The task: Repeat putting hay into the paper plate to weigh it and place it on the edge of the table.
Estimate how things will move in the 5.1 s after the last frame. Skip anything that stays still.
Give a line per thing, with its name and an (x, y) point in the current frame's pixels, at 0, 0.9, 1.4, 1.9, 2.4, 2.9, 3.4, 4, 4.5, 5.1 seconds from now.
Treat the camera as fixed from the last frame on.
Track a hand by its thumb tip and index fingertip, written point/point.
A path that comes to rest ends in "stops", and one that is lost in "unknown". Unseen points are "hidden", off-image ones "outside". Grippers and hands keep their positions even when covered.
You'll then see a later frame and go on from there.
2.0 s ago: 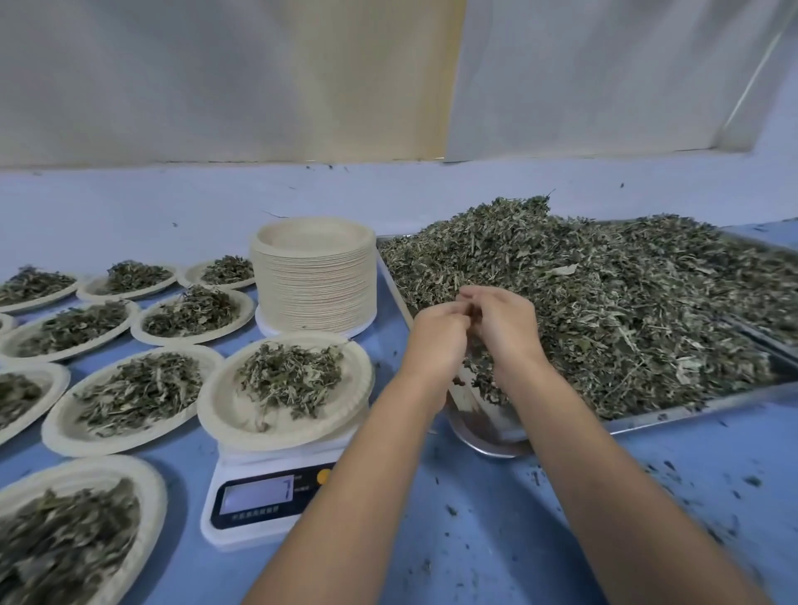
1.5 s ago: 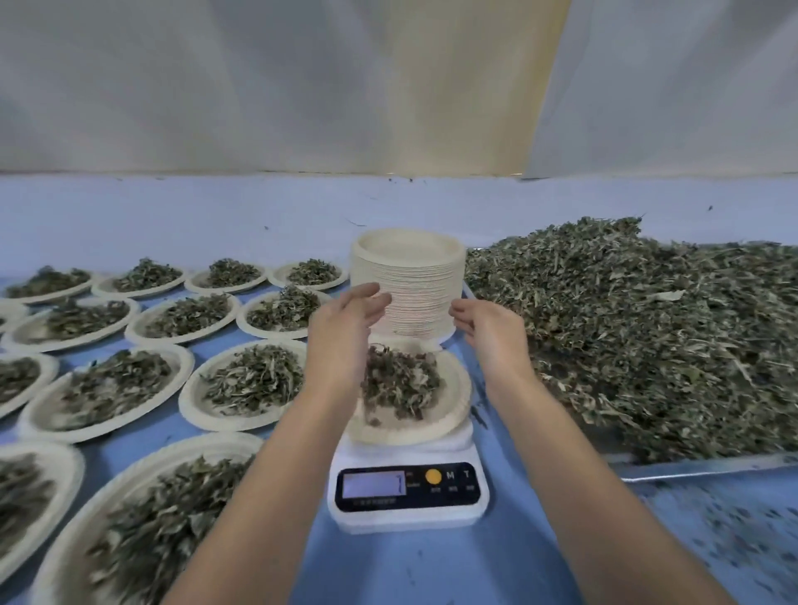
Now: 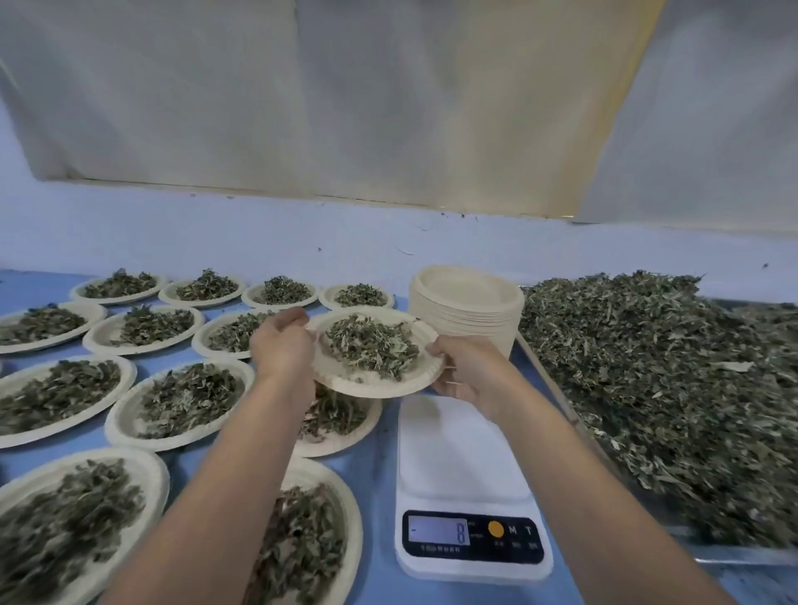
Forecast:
paper plate with hay: (372, 352) (296, 297) (306, 301) stops
beige paper plate: (468, 291) (468, 291) (468, 291) (468, 291) (468, 288) (460, 272) (463, 378) (463, 438) (470, 444) (470, 444)
left hand: (302, 344)/(302, 312) (285, 312)/(285, 314) (290, 313)/(290, 317) (366, 302)/(373, 296) (404, 300)/(419, 295) (401, 290)/(411, 299) (395, 374)/(387, 336) (373, 383)/(396, 429) (419, 374)/(432, 385) (566, 382)/(594, 402)
right hand: (427, 352)/(423, 349) (371, 296)/(362, 306) (369, 298)/(358, 299) (443, 284)/(435, 280) (467, 304)/(461, 306) (475, 330)/(459, 303) (529, 359)/(526, 326) (527, 410)/(521, 438) (575, 389)/(559, 373) (598, 410)/(621, 403)

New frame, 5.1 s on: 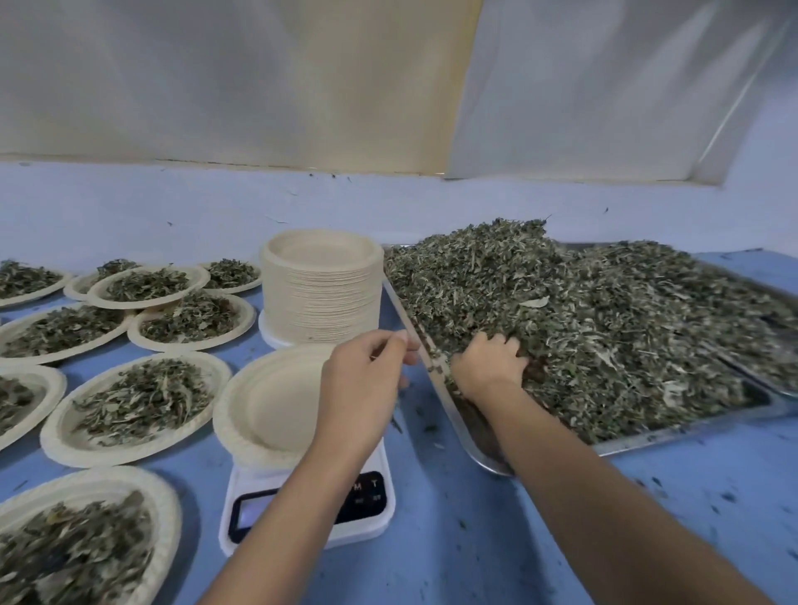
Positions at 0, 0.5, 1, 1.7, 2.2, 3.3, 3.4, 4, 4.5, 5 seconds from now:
handful of dried hay: hidden hidden hidden hidden (481, 331) (291, 349) (295, 351) (296, 354) (285, 366) (295, 370)
left hand: (399, 327)/(423, 343) (386, 318)/(412, 331) (379, 315)/(407, 329) (366, 307)/(394, 321) (350, 312)/(379, 321) (233, 295)/(249, 296) (260, 304)/(272, 302) (264, 323)/(258, 309) (255, 309)/(243, 295) (277, 314)/(286, 307)
right hand: (460, 353)/(483, 343) (464, 339)/(475, 313) (452, 322)/(446, 307) (447, 359)/(434, 349) (474, 306)/(464, 288) (278, 340)/(252, 306) (275, 348)/(251, 284) (292, 379)/(286, 284) (315, 332)/(290, 304) (282, 337)/(268, 302)

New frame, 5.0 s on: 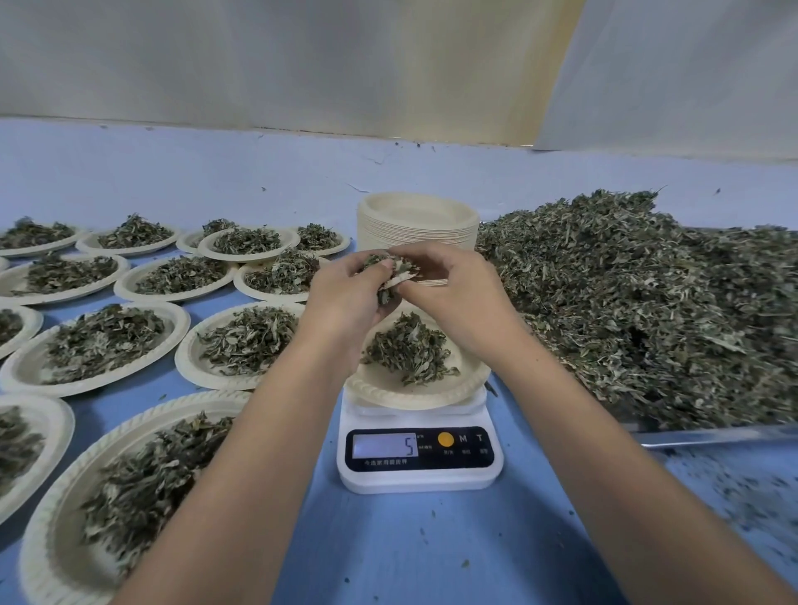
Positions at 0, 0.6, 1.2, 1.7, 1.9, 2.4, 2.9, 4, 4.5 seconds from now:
handful of dried hay: (401, 319) (409, 331) (408, 335) (407, 346) stops
left hand: (389, 262)/(400, 255) (386, 253)/(398, 249) (394, 252)/(397, 246) (401, 274)/(412, 256) (402, 269)/(415, 251) (389, 263)/(408, 247) (449, 275)/(476, 264) (470, 276)/(498, 265) (468, 275)/(496, 265)
right hand: (396, 283)/(384, 249) (428, 266)/(425, 278) (428, 267)/(420, 278) (434, 269)/(413, 276) (430, 276)/(416, 273) (435, 275)/(416, 273) (530, 303)/(512, 297) (566, 331)/(542, 328) (556, 317)/(529, 309)

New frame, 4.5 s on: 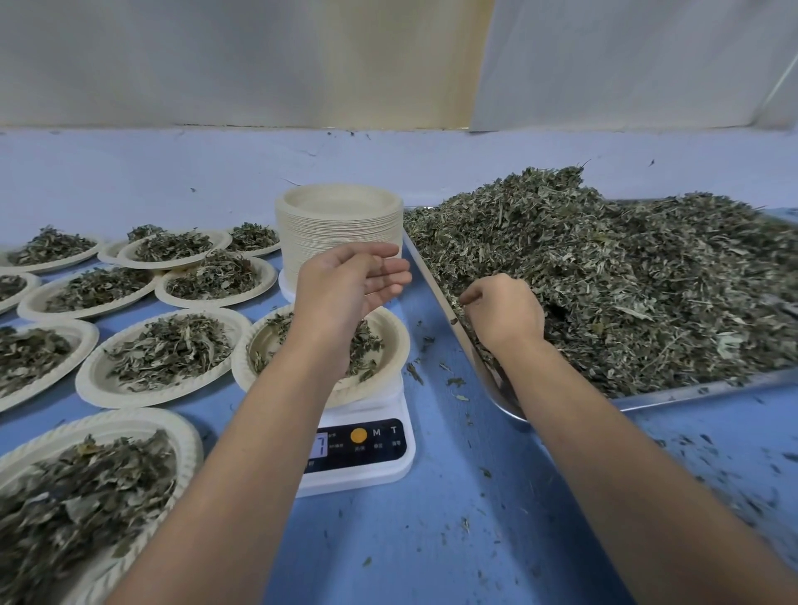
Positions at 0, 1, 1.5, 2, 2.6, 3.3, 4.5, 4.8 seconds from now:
beige paper plate: (322, 354) (322, 354) (322, 354) (323, 353) (204, 309) (98, 312) stops
handful of dried hay: (322, 346) (322, 346) (322, 346) (320, 344) (204, 302) (99, 310) (103, 304) (103, 304)
left hand: (374, 266)/(398, 253) (234, 268)/(255, 249) (216, 297)/(233, 264) (237, 311)/(252, 305) (127, 313)/(130, 280) (22, 324)/(15, 306) (169, 193)/(194, 186) (230, 201)/(252, 191)
right hand: (484, 300)/(460, 293) (328, 270)/(326, 252) (401, 283)/(382, 269) (396, 285)/(374, 273) (286, 251)/(275, 231) (137, 275)/(130, 260) (308, 190)/(308, 182) (337, 214)/(332, 218)

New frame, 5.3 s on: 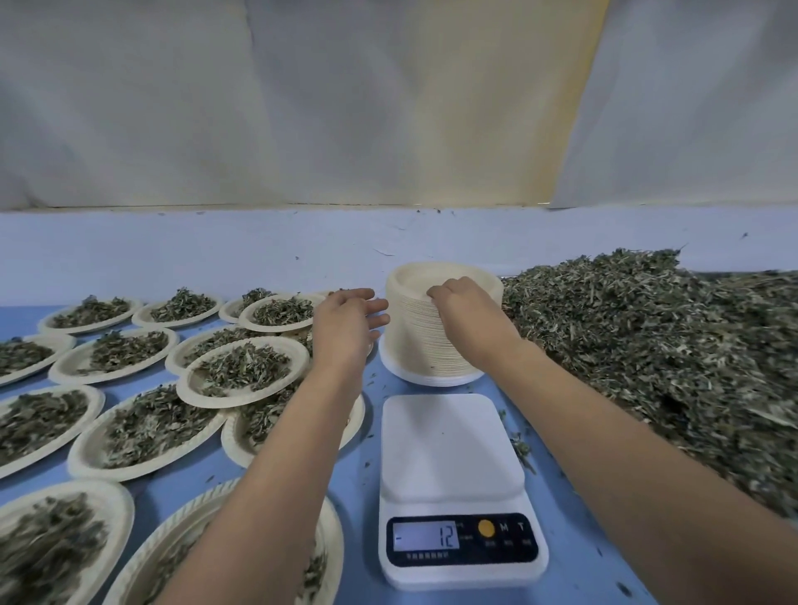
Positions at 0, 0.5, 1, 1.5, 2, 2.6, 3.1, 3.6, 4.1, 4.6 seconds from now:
beige paper plate: (444, 282) (445, 280) (428, 284) (436, 344) (445, 418) (444, 433) stops
left hand: (358, 309)/(372, 292) (363, 309)/(379, 295) (377, 294)/(388, 307) (370, 358)/(373, 365) (365, 410)/(377, 407) (363, 421)/(371, 430) (411, 380)/(425, 372) (481, 377)/(509, 370) (474, 375)/(502, 370) (466, 375)/(492, 368)
right hand: (456, 304)/(432, 290) (460, 306)/(430, 282) (446, 347)/(427, 317) (478, 332)/(475, 296) (511, 385)/(493, 370) (506, 390)/(492, 393) (571, 386)/(569, 356) (568, 398)/(567, 375) (543, 378)/(570, 366) (568, 396)/(579, 381)

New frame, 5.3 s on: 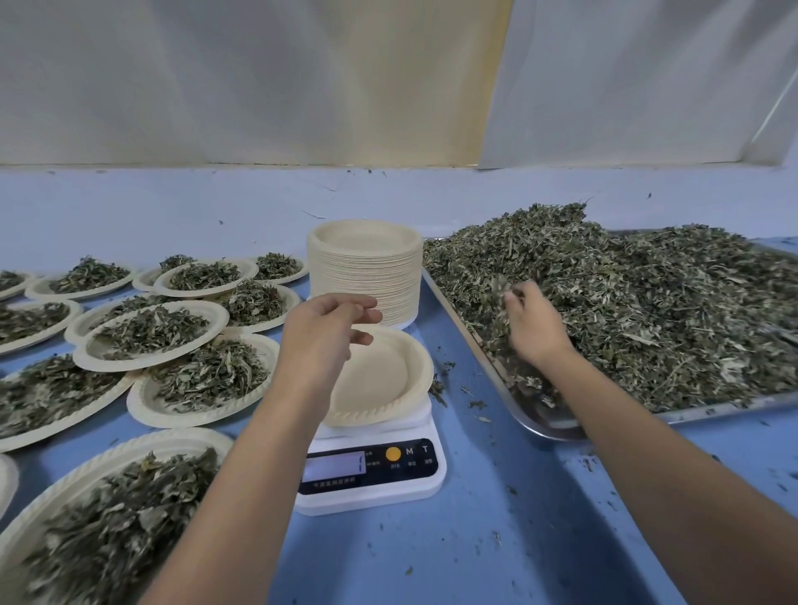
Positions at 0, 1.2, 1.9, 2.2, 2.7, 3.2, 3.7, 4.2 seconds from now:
handful of dried hay: (516, 314) (360, 358) (362, 368) stops
left hand: (355, 311)/(378, 302) (304, 294)/(326, 282) (309, 297)/(332, 285) (309, 296)/(332, 285) (338, 304)/(363, 293) (392, 300)/(417, 290) (380, 299)/(403, 289) (376, 301)/(399, 291)
right hand: (506, 289)/(508, 286) (361, 280)/(336, 284) (378, 266)/(355, 286) (334, 284)/(313, 305) (421, 283)/(403, 282) (472, 335)/(479, 321) (472, 335)/(465, 320) (489, 334)/(482, 325)

